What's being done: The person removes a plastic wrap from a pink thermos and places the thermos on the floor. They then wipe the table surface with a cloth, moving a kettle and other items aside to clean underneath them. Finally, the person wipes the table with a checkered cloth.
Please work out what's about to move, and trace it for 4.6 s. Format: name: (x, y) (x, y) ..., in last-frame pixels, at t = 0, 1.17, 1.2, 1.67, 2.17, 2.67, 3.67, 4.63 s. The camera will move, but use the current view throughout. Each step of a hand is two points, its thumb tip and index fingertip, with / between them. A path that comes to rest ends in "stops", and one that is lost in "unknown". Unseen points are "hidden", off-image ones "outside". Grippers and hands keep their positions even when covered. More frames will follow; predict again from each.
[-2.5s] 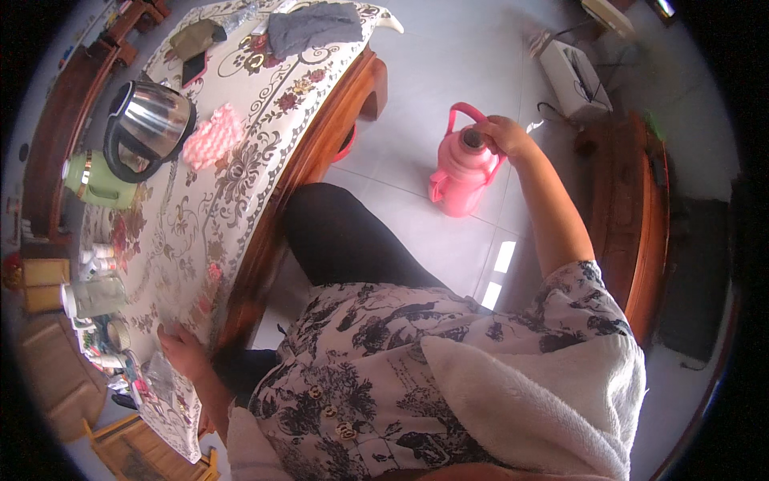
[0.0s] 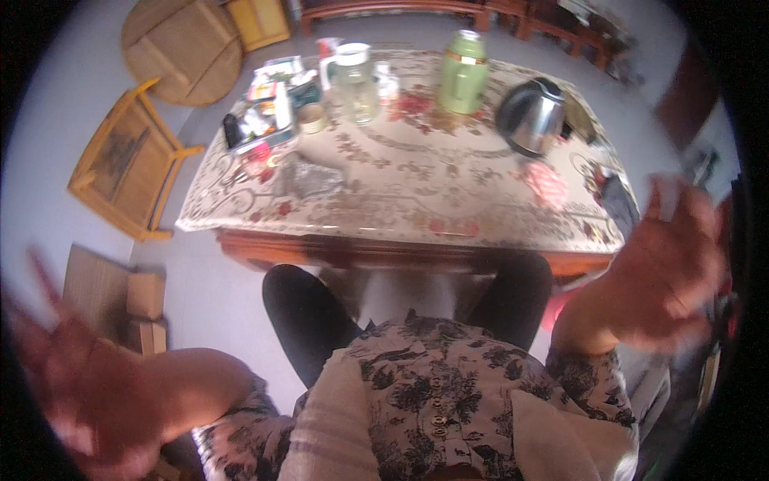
silver mesh cloth: (309, 179) (350, 137) (360, 131) (493, 104) (519, 215) hidden hidden hidden
pink and white checkered cloth: (546, 184) (546, 184) (546, 184) (546, 184) (546, 184) (546, 184) (558, 150) (584, 195)
right hand: (674, 338)/(688, 260) (359, 116)/(358, 114) (367, 125)/(368, 123) (504, 98)/(491, 94) (507, 212)/(505, 202) (516, 236)/(513, 232) (553, 159)/(550, 151) (583, 195)/(592, 197)

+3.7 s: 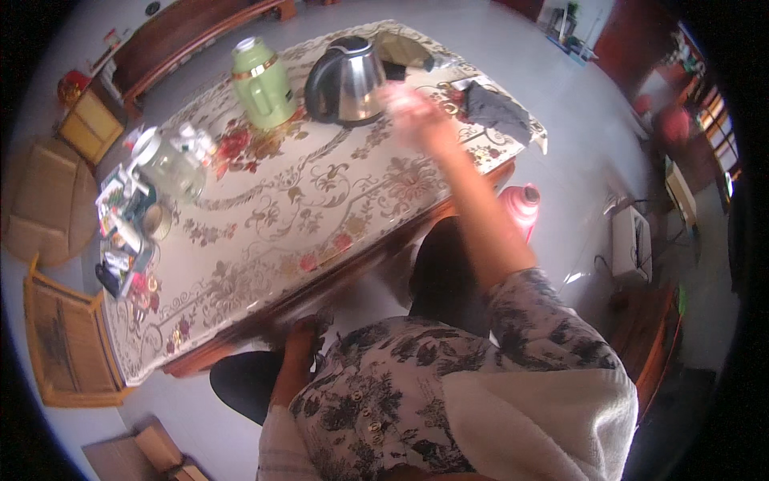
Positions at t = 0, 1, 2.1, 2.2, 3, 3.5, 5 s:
silver mesh cloth: hidden hidden hidden hidden hidden (349, 300) (358, 248)
pink and white checkered cloth: (399, 102) (453, 126) (437, 111) (439, 111) (438, 103) (444, 111) (444, 111)
left hand: (315, 327)/(317, 317) (342, 318)/(344, 315) (345, 321)/(351, 321) (343, 321)/(349, 320) (332, 315)/(330, 301) (329, 316)/(330, 300) (337, 269)/(320, 234)
right hand: (396, 115)/(391, 107) (452, 126)/(464, 121) (435, 118)/(451, 114) (436, 118)/(451, 114) (445, 115)/(448, 101) (402, 213)/(399, 206) (387, 233)/(375, 208)

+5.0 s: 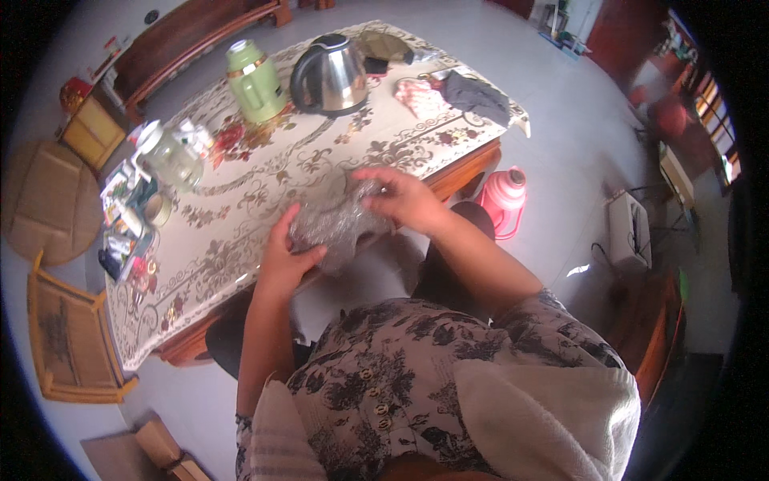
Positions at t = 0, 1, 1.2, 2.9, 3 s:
silver mesh cloth: (338, 216) (367, 218) (371, 215) (313, 272) (314, 271)
left hand: (320, 239)/(305, 207) (336, 234)/(333, 213) (331, 233)/(329, 218) (308, 279)/(305, 256) (304, 277)/(299, 253)
right hand: (366, 204)/(355, 181) (403, 213)/(392, 191) (409, 214)/(399, 197) (323, 267)/(315, 256) (331, 268)/(324, 260)

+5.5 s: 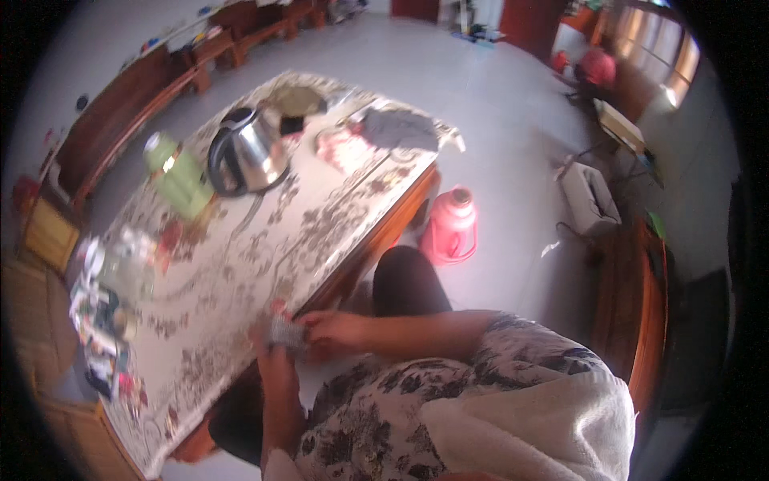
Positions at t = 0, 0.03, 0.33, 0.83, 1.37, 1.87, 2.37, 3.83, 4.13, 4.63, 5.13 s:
silver mesh cloth: (286, 332) (286, 317) (301, 313) (296, 328) (292, 333) (291, 326) (314, 330) (315, 328) (315, 320) (281, 200) (213, 196)
left hand: (282, 325)/(273, 306) (282, 322)/(273, 303) (289, 324)/(290, 313) (275, 325)/(270, 309) (277, 328)/(267, 311) (266, 322)/(264, 306) (304, 336)/(292, 320) (307, 331)/(303, 321) (306, 330)/(300, 321) (277, 338)/(292, 335) (251, 341)/(278, 331)
right hand: (309, 324)/(298, 323) (310, 317)/(301, 318) (320, 311)/(313, 305) (327, 334)/(319, 326) (324, 350)/(298, 330) (325, 338)/(317, 336) (320, 318)/(304, 318) (318, 326)/(317, 321) (320, 328)/(318, 325) (284, 201)/(287, 198) (212, 204)/(216, 195)

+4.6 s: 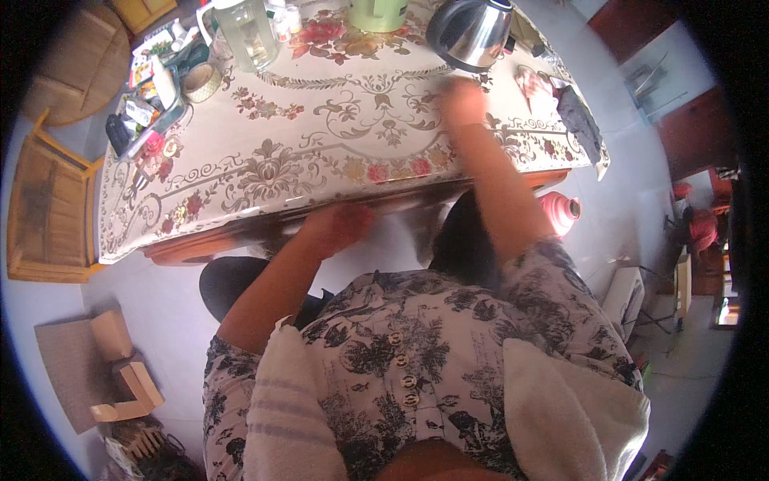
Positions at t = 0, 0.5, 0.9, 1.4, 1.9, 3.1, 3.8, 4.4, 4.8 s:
silver mesh cloth: (442, 87) (368, 36) (293, 129) (276, 90) (296, 135) (346, 205) (486, 122) (376, 121) (348, 69)
left hand: (346, 202)/(363, 208) (325, 190)/(360, 197) (312, 183)/(353, 192) (301, 183)/(347, 182) (297, 176)/(336, 169) (327, 207)/(348, 197) (323, 214)/(347, 209) (309, 209)/(333, 201) (308, 213)/(333, 209)
right hand: (445, 90)/(447, 90) (363, 42)/(371, 37) (310, 134)/(296, 126) (286, 90)/(275, 86) (313, 139)/(293, 127) (359, 213)/(350, 187) (496, 123)/(490, 109) (380, 124)/(381, 118) (352, 78)/(353, 77)

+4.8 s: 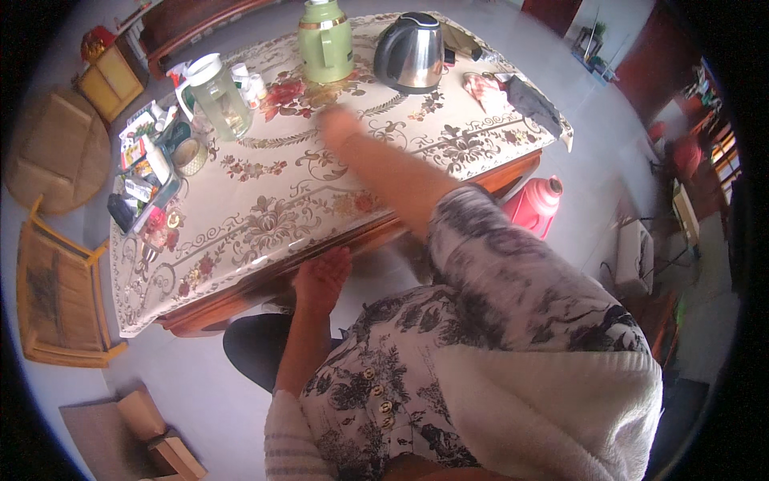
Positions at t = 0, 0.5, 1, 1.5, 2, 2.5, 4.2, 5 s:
silver mesh cloth: (320, 120) (233, 185) (238, 163) (473, 134) (253, 216) (375, 163) hidden (327, 142)
left hand: (313, 256)/(336, 248) (330, 246)/(349, 242) (307, 246)/(325, 237) (298, 262)/(316, 247) (289, 253)/(307, 235) (308, 251)/(326, 240) (288, 263)/(304, 252) (288, 271)/(308, 258)
right hand: (325, 127)/(326, 126) (252, 192)/(238, 187) (247, 180)/(245, 177) (465, 131)/(462, 121) (265, 240)/(256, 235) (380, 167)/(381, 164) (236, 195)/(235, 189) (316, 168)/(306, 164)

